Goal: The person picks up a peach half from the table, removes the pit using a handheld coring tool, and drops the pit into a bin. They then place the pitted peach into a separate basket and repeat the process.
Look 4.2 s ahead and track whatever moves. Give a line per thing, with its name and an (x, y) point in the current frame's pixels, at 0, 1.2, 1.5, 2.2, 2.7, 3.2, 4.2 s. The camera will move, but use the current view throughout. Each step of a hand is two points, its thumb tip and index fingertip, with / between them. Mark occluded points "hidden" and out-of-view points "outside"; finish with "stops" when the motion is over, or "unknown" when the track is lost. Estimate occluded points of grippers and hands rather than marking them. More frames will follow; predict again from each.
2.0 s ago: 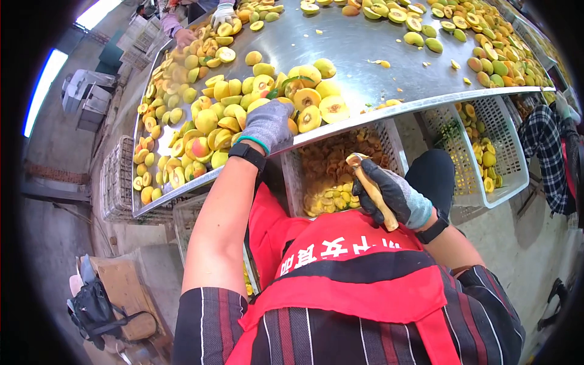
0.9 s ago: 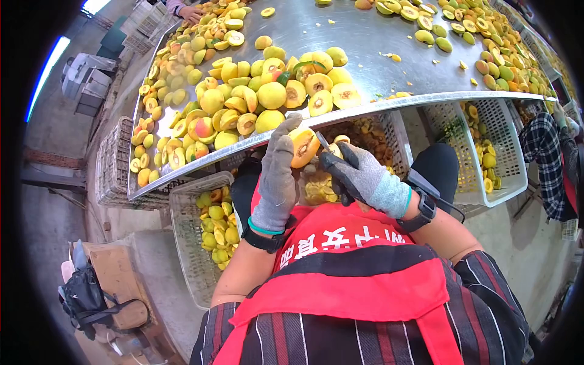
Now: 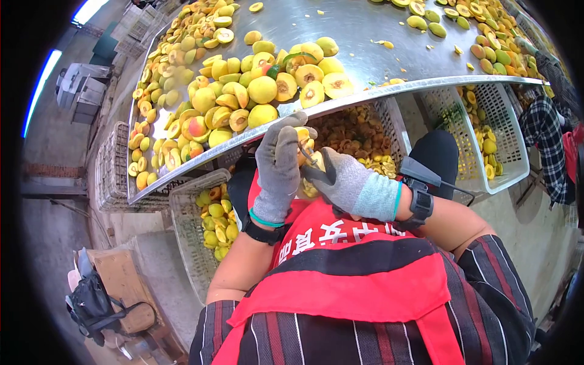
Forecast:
wooden-handled coring tool: (320, 164) (338, 191) (342, 185) (362, 185) (359, 180) (342, 166) (333, 155)
orange-yellow peach half: (304, 146) (313, 146) (310, 145) (218, 191) hidden hidden hidden
large yellow peach half: (263, 116) (263, 116) (263, 116) (263, 116) (264, 108) (261, 112) (286, 146)
left hand: (290, 132)/(302, 121) (298, 129)/(318, 124) (288, 126)/(320, 119) (203, 175)/(217, 168) (277, 116)/(257, 110) (229, 120)/(254, 101) (247, 135)/(287, 121)
right hand: (303, 171)/(318, 170) (309, 169)/(313, 189) (316, 157)/(317, 181) (347, 163)/(346, 190) (347, 153)/(345, 187) (326, 137)/(321, 166) (326, 162)/(335, 149)

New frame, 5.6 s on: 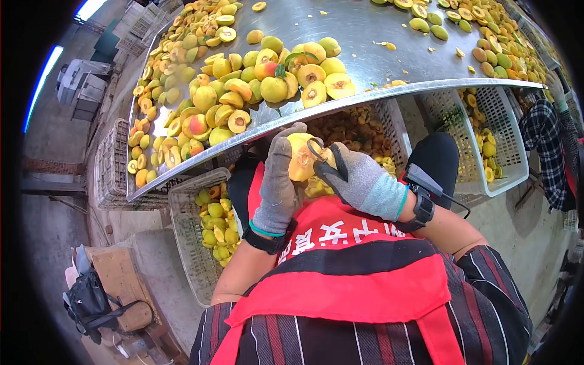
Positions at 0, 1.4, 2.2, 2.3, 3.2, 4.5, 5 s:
wooden-handled coring tool: (329, 162) (337, 184) (346, 179) (346, 178) (357, 171) (355, 165) (370, 165)
large yellow peach half: (303, 156) (314, 155) (312, 143) (313, 139) hidden hidden hidden
small yellow peach half: (239, 121) (239, 121) (239, 121) (239, 121) (239, 121) hidden (241, 105)
left hand: (279, 140)/(304, 129) (308, 131)/(325, 132) (288, 121)/(313, 114) (286, 115)/(314, 110) (227, 126)/(207, 123) (263, 118)/(254, 95) (254, 107)/(243, 101)
right hand: (320, 169)/(334, 160) (316, 193)/(322, 197) (326, 165)/(332, 180) (330, 163)/(331, 177) (342, 165)/(351, 177) (338, 155)/(343, 166) (354, 149)/(354, 162)

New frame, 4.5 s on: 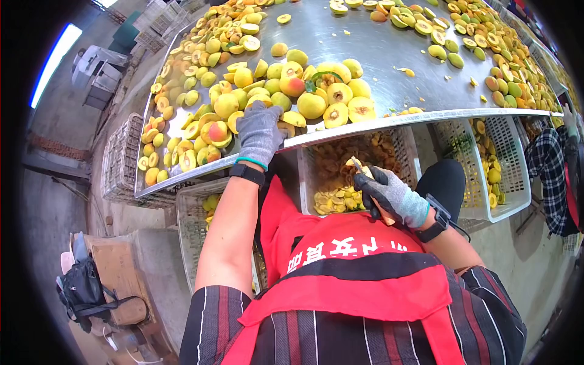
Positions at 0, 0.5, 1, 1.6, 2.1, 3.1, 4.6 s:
wooden-handled coring tool: (372, 188) (387, 189) (369, 190) (353, 184) (357, 180) (344, 188) (367, 205)
small yellow peach half: hidden (268, 118) (324, 165) (325, 169) (311, 170) (331, 175) (331, 159)
left hand: (286, 133)/(279, 109) (278, 122)/(268, 115) (327, 157)/(332, 147) (297, 150)/(330, 149) (282, 154)/(313, 149) (312, 153)/(335, 153) (305, 135)/(338, 137)
right hand: (358, 177)/(361, 188) (374, 173)/(372, 184) (357, 165)/(354, 180) (343, 193)/(354, 188) (353, 187)/(364, 176) (331, 195)/(340, 187) (353, 194)/(356, 212)

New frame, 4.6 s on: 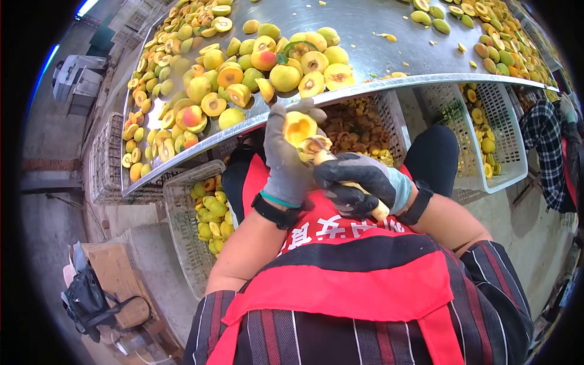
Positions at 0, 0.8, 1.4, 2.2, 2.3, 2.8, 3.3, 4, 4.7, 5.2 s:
wooden-handled coring tool: (345, 178) (357, 172) (310, 149) (307, 160) (316, 175) (312, 165) (318, 170) (327, 175) (335, 177) (336, 172)
greenish-yellow peach half: (232, 119) (232, 113) (258, 136) (282, 145) (282, 147) (294, 147) (309, 151) (316, 147) (318, 136) (319, 133)
left hand: (272, 107)/(310, 105) (239, 113)/(221, 109) (218, 126)/(255, 102) (275, 133)/(277, 115) (275, 135)/(278, 116) (283, 124)/(297, 117) (307, 126)/(317, 123) (319, 124)/(325, 119) (315, 118)/(318, 114) (313, 116)/(316, 110)
right hand: (327, 166)/(334, 186) (342, 150)/(344, 175) (289, 148)/(301, 161) (285, 172)/(295, 164) (287, 174)/(298, 180) (299, 178)/(295, 164) (316, 186)/(316, 172) (307, 185)/(315, 183) (310, 176)/(317, 183) (312, 170)/(323, 180)

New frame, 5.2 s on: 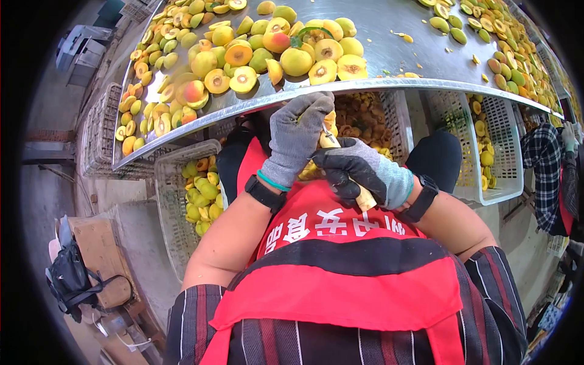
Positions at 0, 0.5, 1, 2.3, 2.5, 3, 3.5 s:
wooden-handled coring tool: (343, 164) (343, 167) (344, 169) (354, 162) (364, 156) (373, 163) (354, 179)
greenish-yellow peach half: (328, 122) (328, 124) (330, 124) (264, 135) (207, 193) hidden hidden
pale yellow peach half: (243, 79) (243, 79) (243, 79) (243, 79) (243, 79) (250, 73) (325, 119)
left hand: (325, 103)/(329, 98) (320, 103)/(327, 98) (325, 103)/(329, 102) (219, 115)/(262, 105) (203, 162)/(205, 166) (260, 83)/(246, 66) (335, 134)/(325, 99)
right hand: (319, 158)/(328, 170) (319, 151)/(327, 168) (321, 160)/(324, 172) (352, 125)/(333, 154) (356, 126)/(334, 133) (359, 144)/(348, 158) (335, 149)/(330, 169)

